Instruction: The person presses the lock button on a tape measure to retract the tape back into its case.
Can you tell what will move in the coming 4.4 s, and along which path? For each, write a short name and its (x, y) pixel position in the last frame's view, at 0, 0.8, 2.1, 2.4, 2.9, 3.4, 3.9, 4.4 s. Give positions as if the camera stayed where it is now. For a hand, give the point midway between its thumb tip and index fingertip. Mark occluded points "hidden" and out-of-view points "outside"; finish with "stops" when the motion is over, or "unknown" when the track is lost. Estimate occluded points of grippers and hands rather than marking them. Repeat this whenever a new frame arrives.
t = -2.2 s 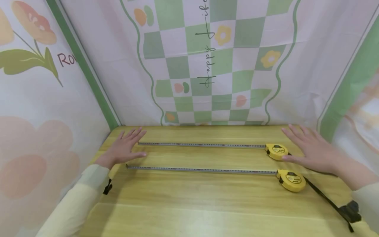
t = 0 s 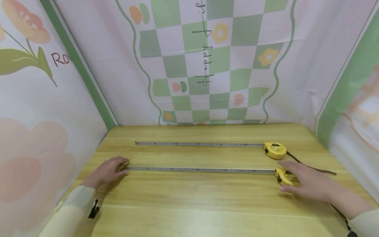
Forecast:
yellow tape measure: (286, 178) (285, 178) (286, 175) (288, 173) (293, 164) (295, 156) (297, 149) (300, 147)
left hand: (137, 166) (136, 169) (135, 168) (137, 166) (139, 161) (138, 155) (138, 150) (137, 147)
right hand: (287, 174) (286, 177) (288, 175) (290, 172) (298, 162) (300, 155) (303, 149) (304, 146)

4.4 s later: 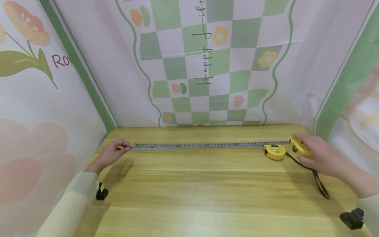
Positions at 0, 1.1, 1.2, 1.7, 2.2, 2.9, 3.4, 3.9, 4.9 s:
left hand: (138, 149) (138, 146) (139, 146) (138, 146) (138, 145) (139, 144) (141, 144) stops
right hand: (303, 147) (304, 153) (303, 153) (303, 156) (304, 149) (306, 150) (304, 152) (305, 151) (305, 148)

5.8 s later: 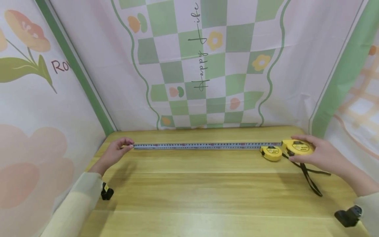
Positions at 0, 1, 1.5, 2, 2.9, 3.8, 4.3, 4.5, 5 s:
yellow tape measure: (298, 148) (297, 146) (296, 146) (295, 145) (293, 144) (292, 145) (292, 145) (291, 144) (289, 144)
left hand: (142, 145) (143, 144) (145, 144) (146, 144) (150, 142) (154, 142) (155, 142) stops
right hand: (299, 147) (300, 145) (299, 145) (297, 145) (294, 144) (294, 145) (294, 144) stops

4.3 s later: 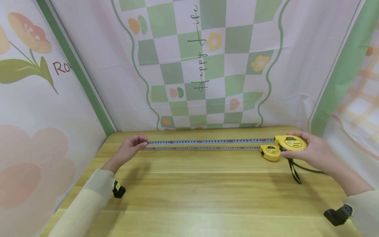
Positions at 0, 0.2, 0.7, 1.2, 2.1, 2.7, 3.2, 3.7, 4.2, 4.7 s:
yellow tape measure: (291, 144) (290, 144) (288, 143) (286, 143) (283, 144) (281, 144) (278, 143) (277, 143) stops
left hand: (155, 143) (156, 143) (158, 143) (159, 142) (163, 142) (164, 141) (166, 141) (168, 141) stops
right hand: (293, 144) (292, 144) (290, 143) (288, 143) (285, 143) (283, 143) (280, 142) (279, 142) (278, 142) (276, 142)

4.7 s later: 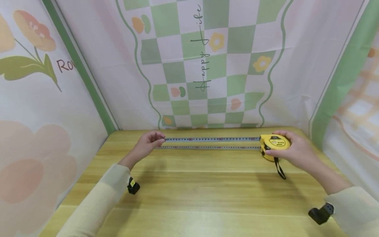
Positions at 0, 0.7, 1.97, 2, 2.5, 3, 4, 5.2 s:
yellow tape measure: (275, 143) (274, 143) (271, 143) (271, 143) (269, 144) (268, 143) (266, 144) (262, 144)
left hand: (173, 139) (174, 139) (177, 140) (177, 140) (178, 139) (179, 140) (181, 140) (184, 139)
right hand: (278, 142) (276, 141) (273, 142) (273, 142) (271, 142) (270, 142) (268, 142) (264, 142)

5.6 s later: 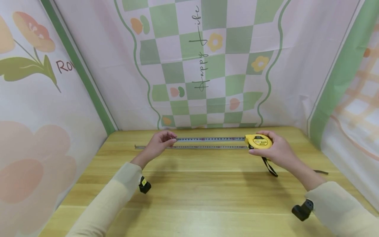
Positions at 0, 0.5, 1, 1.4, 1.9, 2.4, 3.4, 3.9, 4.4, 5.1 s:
yellow tape measure: (259, 143) (257, 143) (255, 143) (253, 143) (252, 143) (251, 143) (247, 144) (245, 145) (243, 145) (241, 144)
left hand: (184, 139) (186, 140) (188, 140) (189, 139) (190, 140) (191, 139) (195, 141) (198, 141) (199, 141) (201, 141)
right hand: (261, 141) (259, 141) (257, 142) (256, 142) (254, 141) (253, 141) (249, 143) (247, 143) (246, 143) (243, 143)

